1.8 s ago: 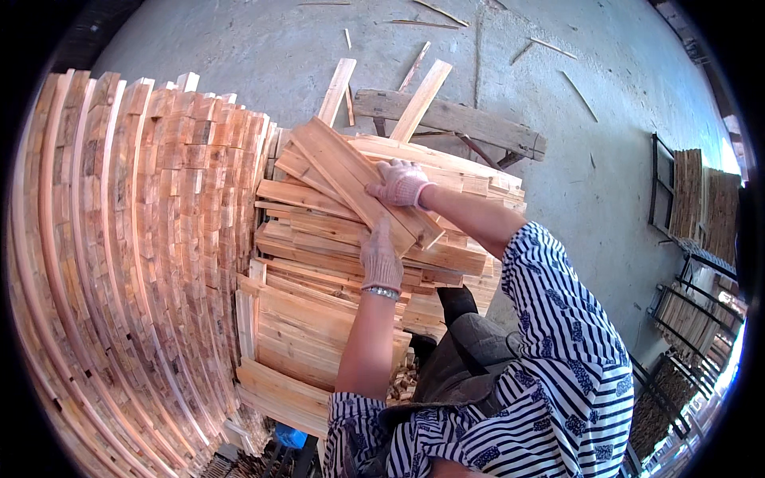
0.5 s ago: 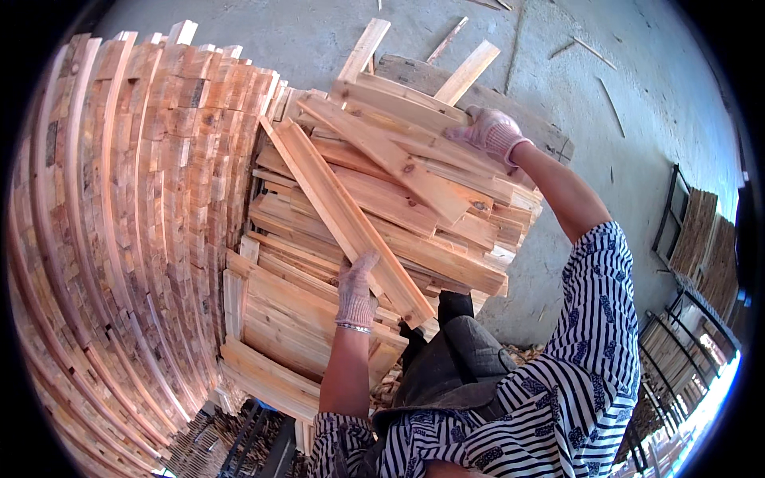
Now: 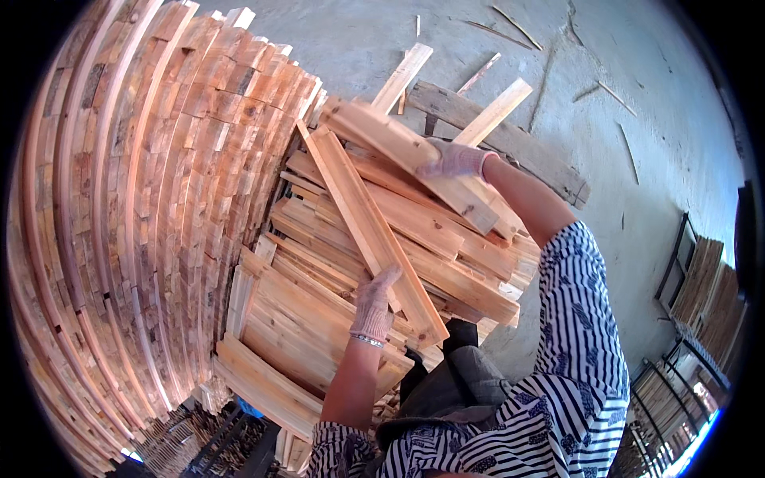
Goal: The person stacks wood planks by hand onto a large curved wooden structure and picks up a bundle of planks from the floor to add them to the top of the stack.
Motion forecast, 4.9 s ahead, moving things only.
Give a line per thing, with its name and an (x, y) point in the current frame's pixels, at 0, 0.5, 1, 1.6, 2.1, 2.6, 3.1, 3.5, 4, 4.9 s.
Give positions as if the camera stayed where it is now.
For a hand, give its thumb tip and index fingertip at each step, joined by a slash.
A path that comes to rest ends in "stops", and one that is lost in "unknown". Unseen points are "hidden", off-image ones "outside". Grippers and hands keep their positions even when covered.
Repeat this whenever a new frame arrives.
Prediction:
bundle of tan wood planks: (373, 233) (390, 228) (401, 221) (406, 246) (286, 272) (280, 287) (337, 300) (333, 315) stops
bundle of pale knotty planks: (409, 161) (410, 181) (412, 194) (416, 260) (215, 364) (283, 335) (336, 312) (348, 296) (351, 297) (339, 291)
left hand: (398, 268)/(384, 259) (413, 262)/(402, 255) (421, 254)/(412, 246) (408, 332)/(382, 299) (299, 462)/(237, 415) (308, 396)/(284, 372) (314, 356)/(321, 341) (314, 369)/(295, 374) (302, 375)/(267, 371) (278, 400)/(272, 399)
right hand: (419, 175)/(426, 141) (405, 193)/(426, 160) (388, 197)/(413, 157) (424, 320)/(421, 260) (308, 436)/(279, 407) (300, 407)/(275, 360) (319, 342)/(318, 303) (328, 324)/(332, 285) (328, 318)/(326, 283) (316, 323)/(316, 288)

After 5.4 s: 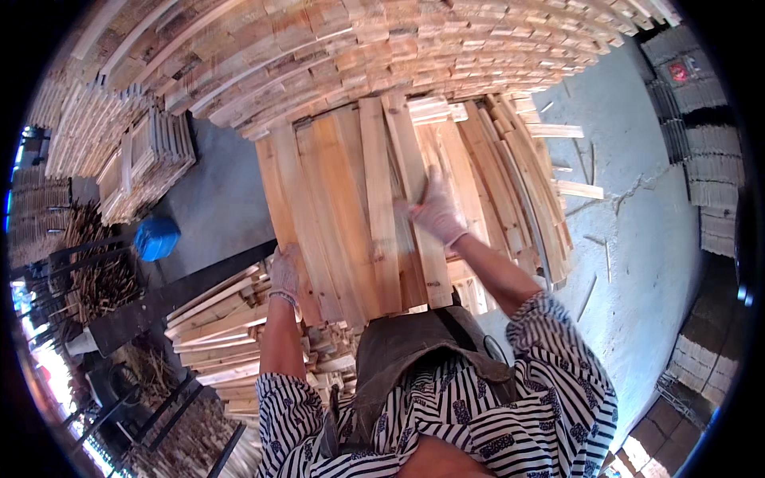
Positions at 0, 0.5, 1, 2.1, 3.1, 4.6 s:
bundle of tan wood planks: (380, 206) (380, 206) (376, 199) (420, 196) (420, 196) hidden
grayish wood plank: hidden hidden hidden (541, 186) (531, 207) (450, 207)
pale wood plank: hidden hidden hidden hidden (529, 169) (504, 188)
left hand: (286, 239)/(291, 238) (293, 243)/(298, 244) (286, 239)/(299, 243) (360, 222)/(319, 217) (375, 228)/(319, 222) (347, 223)/(337, 215)
right hand: (403, 200)/(438, 159) (429, 180)/(450, 162) (372, 226)/(384, 201) (521, 219)/(548, 192) (529, 213)/(546, 191) (458, 217)/(470, 190)

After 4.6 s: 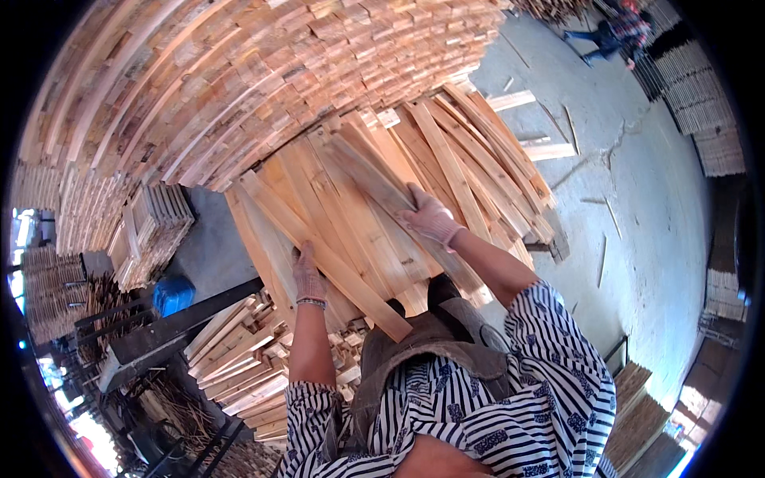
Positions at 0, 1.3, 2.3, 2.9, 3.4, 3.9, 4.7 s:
pale wood plank: (452, 170) (452, 170) (404, 175) (411, 180) stops
pair of light wood slats: (323, 257) (315, 268) (325, 255) (181, 249) (271, 265) (396, 326) (381, 310)
narrow tan wood slat: hidden hidden hidden hidden (275, 215) (472, 182) (502, 166)
left hand: (308, 241)/(303, 237) (296, 247)/(294, 246) (310, 242)/(310, 239) (249, 284)/(234, 254) (332, 285)/(313, 265) (381, 325)/(384, 315) (351, 305)/(354, 290)
right hand: (402, 210)/(410, 182) (457, 172)/(468, 152) (397, 186)/(401, 160) (309, 299)/(287, 230) (349, 295)/(337, 259) (490, 227)/(497, 196) (513, 224)/(525, 201)

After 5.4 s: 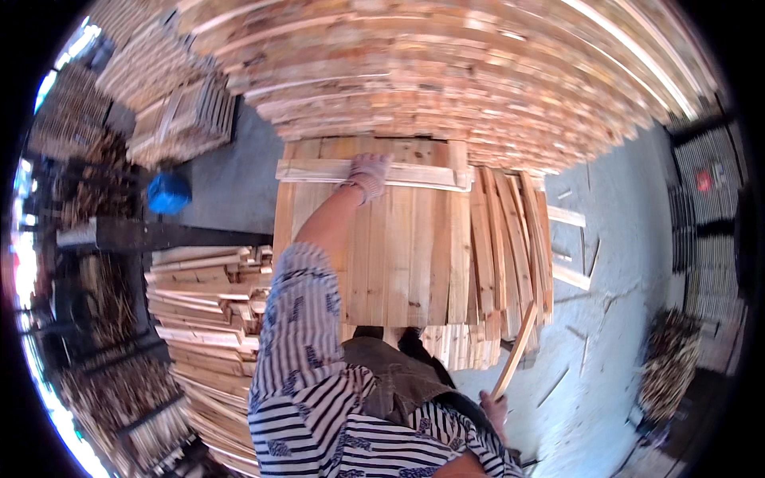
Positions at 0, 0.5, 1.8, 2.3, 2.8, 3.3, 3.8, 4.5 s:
pair of light wood slats: (373, 174) (373, 154) (381, 147) stops
narrow tan wood slat: (516, 349) (498, 342) (525, 252) (519, 281) (453, 151) (421, 211) (359, 305) (392, 303)
left hand: (379, 180)/(387, 160) (387, 157)/(392, 146) (411, 290)/(418, 240) (404, 289)/(408, 240) (480, 271)/(465, 226) (422, 272)/(411, 237) (384, 293)/(385, 281) (385, 302)/(387, 265)
right hand: (482, 393)/(493, 396) (466, 388)/(477, 395) (499, 278)/(517, 273) (491, 301)/(502, 282) (425, 297)/(465, 249) (393, 293)/(409, 250) (486, 340)/(497, 320) (500, 339)/(506, 334)

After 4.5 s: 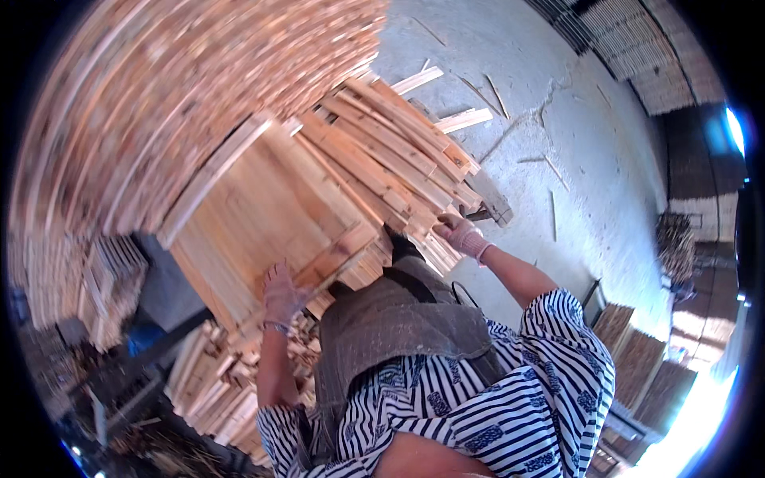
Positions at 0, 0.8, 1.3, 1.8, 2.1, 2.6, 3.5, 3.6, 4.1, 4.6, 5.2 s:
narrow tan wood slat: (308, 281) (294, 301) stops
orange-toned wood planks: (424, 125) (421, 120) (413, 122) (403, 129) (395, 122) (390, 121) (393, 138) (389, 135) (388, 133) (396, 136) (344, 150)
long cream wood plank: (463, 121) (463, 121) (463, 121) (427, 90) (406, 91) (409, 81) (432, 96) (413, 117) (412, 132) (430, 147) (399, 135)
long cream wood plank: (416, 81) (416, 81) (416, 81) (416, 81) (416, 81) (427, 82) (426, 90) (412, 115) (414, 132) (435, 147) (412, 130)
left hand: (311, 283)/(286, 255) (397, 172)/(383, 168) (412, 132)/(367, 128) (410, 140)/(364, 130) (411, 144)/(366, 132) (397, 119)/(368, 131) (389, 124)/(351, 130) (391, 120)/(355, 125) (414, 127)/(394, 156) (421, 143)/(391, 151) (373, 169)/(336, 151)
right hand: (435, 226)/(440, 217) (429, 137)/(440, 142) (429, 150)/(434, 143) (417, 95)/(416, 99) (402, 85)/(399, 91) (401, 87)/(415, 88) (426, 94)/(417, 91) (406, 115)/(403, 115) (408, 129)/(403, 136) (425, 140)/(414, 154) (413, 138)/(395, 129)

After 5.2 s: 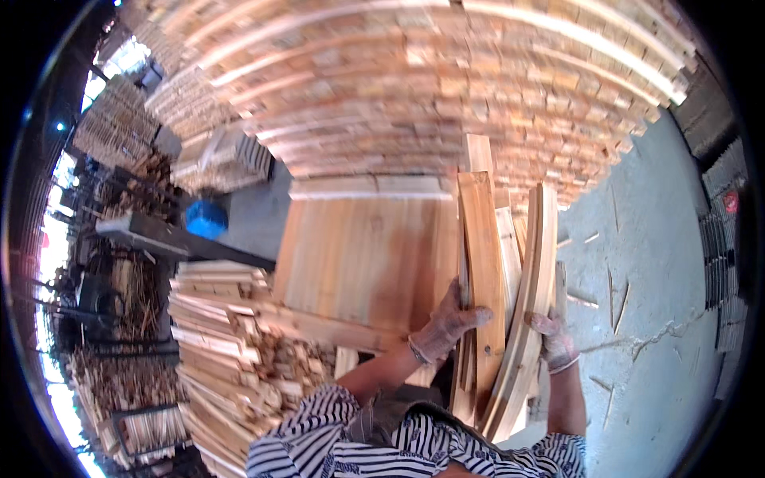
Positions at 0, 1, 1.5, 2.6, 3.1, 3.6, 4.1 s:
orange-toned wood planks: (480, 281) (289, 189) (336, 276) (303, 258) stops
long cream wood plank: (526, 305) (336, 182) (400, 281) (358, 270) (320, 262) stops
long cream wood plank: (538, 307) (345, 188) (409, 287) (403, 261) (403, 261) (365, 265) (348, 260)
left hand: (486, 313)/(475, 272) (317, 242)/(323, 209) (330, 259)/(337, 251) (304, 254)/(296, 242) (304, 257)/(300, 249) stops
right hand: (533, 316)/(528, 293) (322, 267)/(351, 221) (385, 291)/(417, 289) (347, 264)/(378, 255) (324, 258)/(350, 231) (352, 278)/(378, 257) (334, 251)/(371, 233)

